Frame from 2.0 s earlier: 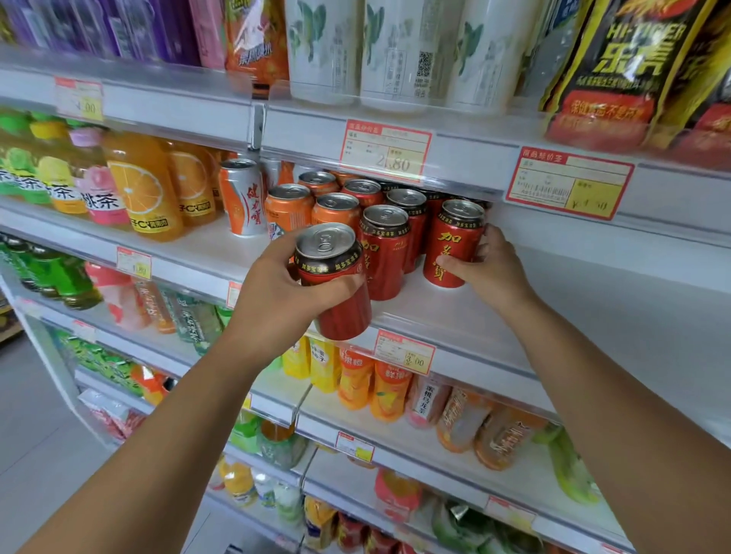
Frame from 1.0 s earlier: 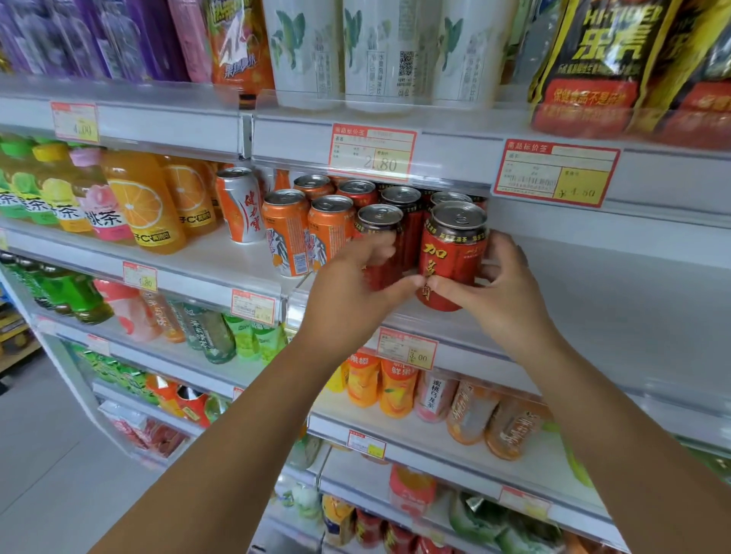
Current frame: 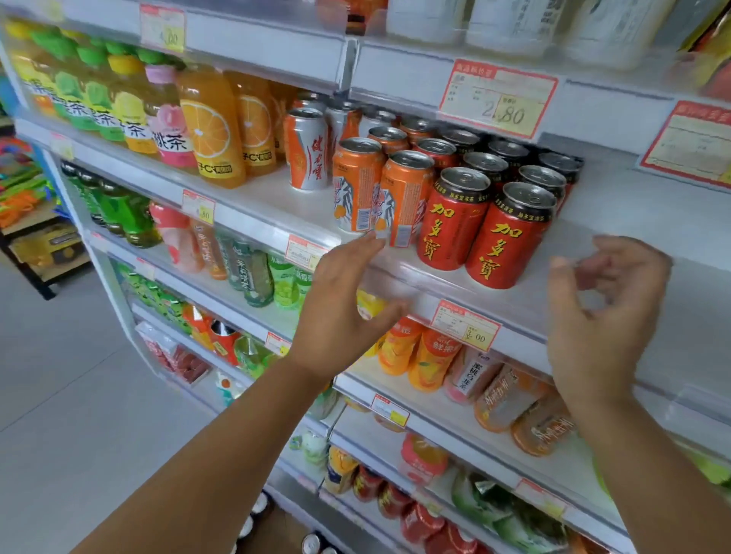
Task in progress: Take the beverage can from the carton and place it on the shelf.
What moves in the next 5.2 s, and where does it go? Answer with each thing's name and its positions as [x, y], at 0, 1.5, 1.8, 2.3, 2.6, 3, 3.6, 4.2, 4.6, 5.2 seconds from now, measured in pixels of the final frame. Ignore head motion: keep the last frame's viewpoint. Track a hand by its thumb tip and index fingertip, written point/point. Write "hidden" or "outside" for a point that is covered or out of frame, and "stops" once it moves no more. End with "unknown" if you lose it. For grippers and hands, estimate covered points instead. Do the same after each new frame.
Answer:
red black-rimmed JDB can: hidden [238, 530] [239, 530] [253, 478] [281, 408] [528, 287] [617, 252] [604, 210] [595, 197] [636, 184]
red black-rimmed JDB can: hidden [227, 553] outside [203, 499] [228, 408] [404, 277] [495, 252] [499, 249] [500, 249] [620, 278]
left hand: [406, 298]/[385, 242] outside/[215, 553] outside/[219, 552] [229, 505]/[202, 492] [257, 429]/[229, 385] [432, 299]/[409, 223] [527, 252]/[497, 189] [531, 254]/[498, 184] [532, 254]/[503, 187] [631, 290]/[612, 210]
right hand: [556, 258]/[601, 237] [248, 547]/[244, 515] [247, 546]/[244, 518] [260, 499]/[274, 465] [284, 435]/[309, 384] [498, 305]/[561, 245] [600, 236]/[641, 202] [591, 217]/[623, 201] [581, 201]/[614, 189] [563, 310]/[605, 237]

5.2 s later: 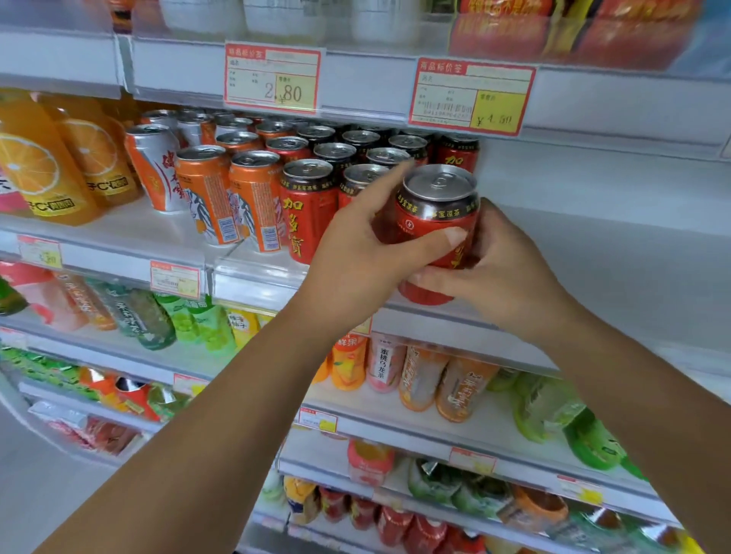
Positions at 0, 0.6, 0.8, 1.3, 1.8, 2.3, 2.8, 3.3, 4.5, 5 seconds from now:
red black-rimmed JDB can: [434, 233] [458, 206] [456, 201] [448, 184] [441, 170] stops
red black-rimmed JDB can: outside outside outside outside outside outside outside outside [202, 350] [442, 223]
red black-rimmed JDB can: outside outside outside outside outside outside outside outside [105, 355] [249, 244]
left hand: [450, 242]/[423, 172] [377, 314]/[365, 279] [379, 314]/[368, 277] [378, 313]/[366, 279] [216, 368]/[213, 340] outside outside outside [153, 378]/[140, 317] [291, 235]/[276, 197]
right hand: [405, 275]/[431, 199] [431, 229]/[472, 185] [439, 223]/[474, 183] [429, 203]/[468, 176] [392, 270]/[396, 255] outside outside outside [235, 369]/[245, 310] [433, 219]/[448, 188]

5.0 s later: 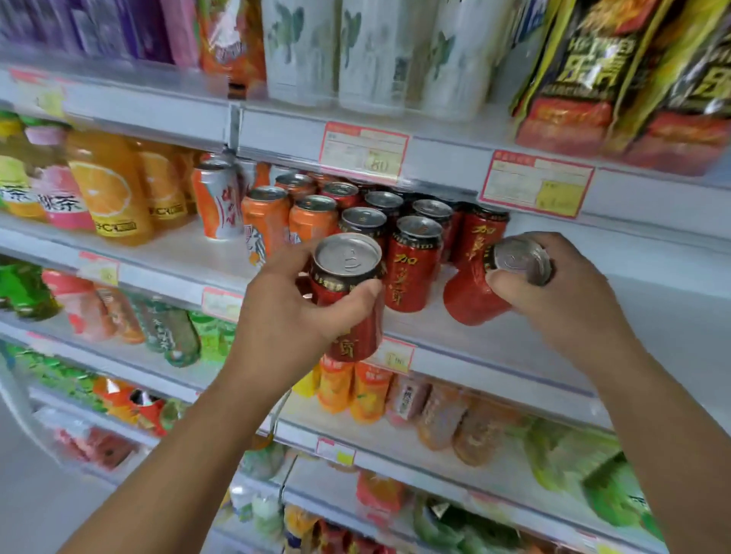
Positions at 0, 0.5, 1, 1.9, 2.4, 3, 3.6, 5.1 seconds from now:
red black-rimmed JDB can: [495, 281] [491, 275] [482, 261] [482, 224] stops
red black-rimmed JDB can: [347, 296] [380, 292] [374, 282] [407, 285] [483, 281] [466, 274] stops
left hand: [376, 288]/[359, 251] [407, 278]/[386, 245] [397, 269]/[377, 235] [437, 269]/[416, 239] [429, 336]/[404, 294] [383, 347]/[369, 310] outside outside
right hand: [487, 276]/[499, 249] [464, 274]/[514, 241] [468, 274]/[501, 235] [467, 293]/[483, 251] [460, 296]/[492, 266] [478, 291]/[520, 255] outside outside

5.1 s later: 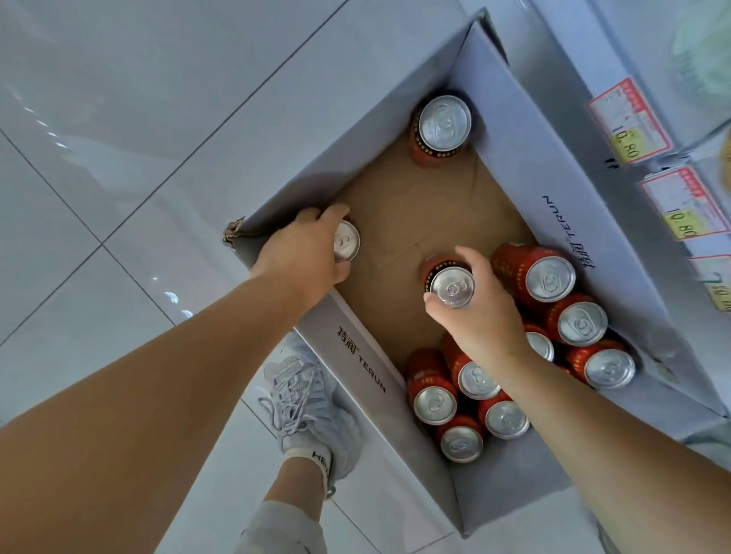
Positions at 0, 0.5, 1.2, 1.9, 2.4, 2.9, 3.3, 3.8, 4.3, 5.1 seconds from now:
left hand: [347, 261]/[344, 204] [362, 273]/[359, 216] unknown

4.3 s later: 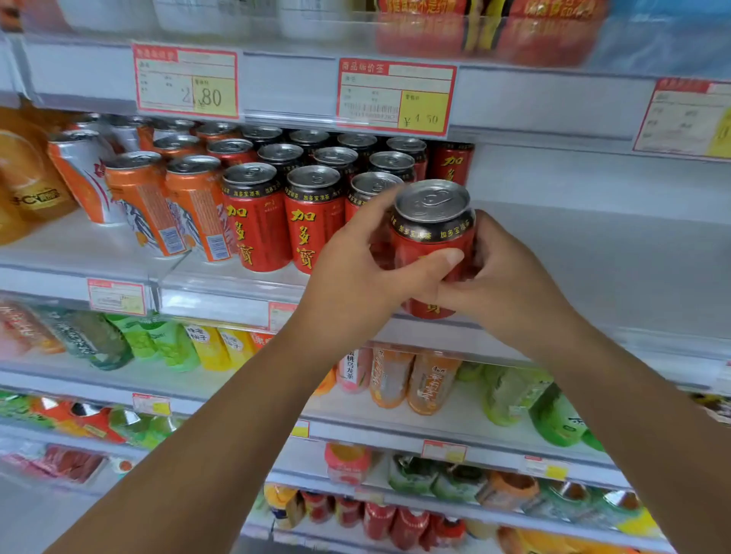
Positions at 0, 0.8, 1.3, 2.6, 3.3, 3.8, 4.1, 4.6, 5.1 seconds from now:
red black-rimmed JDB can: [432, 246] [452, 194] [444, 187] stops
red black-rimmed JDB can: hidden hidden hidden outside outside outside outside [153, 516] [505, 254]
red Wanglaoji can: outside outside outside outside outside outside outside [71, 498] [309, 321]
left hand: [451, 258]/[428, 192] [350, 322]/[340, 288] [325, 316]/[321, 273] outside outside outside outside [77, 544]/[46, 482] [347, 347]/[312, 273]
right hand: [401, 285]/[420, 211] [441, 216]/[473, 185] [441, 193]/[483, 162] outside outside outside outside [169, 531]/[178, 466] [482, 271]/[522, 202]

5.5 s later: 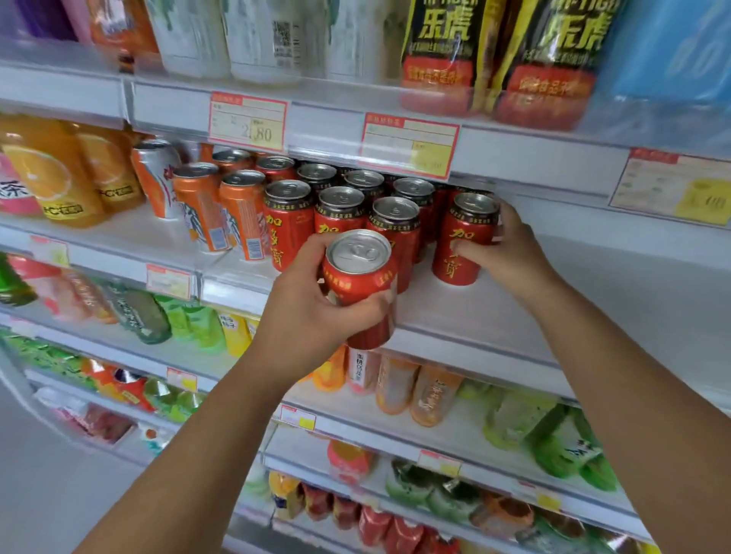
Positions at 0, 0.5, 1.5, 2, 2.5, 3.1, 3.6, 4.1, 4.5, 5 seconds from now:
red black-rimmed JDB can: [465, 239] [455, 230] [460, 198] [460, 198] [460, 198] hidden hidden hidden hidden hidden
red Wanglaoji can: [361, 287] [344, 293] [454, 262] [446, 258] [405, 270] hidden hidden hidden hidden hidden
red Wanglaoji can: outside outside outside outside outside outside outside outside outside [203, 493]
red Wanglaoji can: outside outside outside outside outside outside outside outside outside [277, 473]
left hand: [387, 300]/[366, 250] [361, 309]/[347, 252] [375, 332]/[357, 298] [377, 331]/[363, 295] [267, 392]/[262, 364] outside outside outside outside [233, 512]/[210, 456]
right hand: [451, 246]/[475, 201] [441, 245]/[479, 223] [438, 280]/[460, 236] [437, 278]/[465, 245] [385, 388]/[386, 359] outside outside outside outside/[254, 551] [257, 500]/[278, 441]

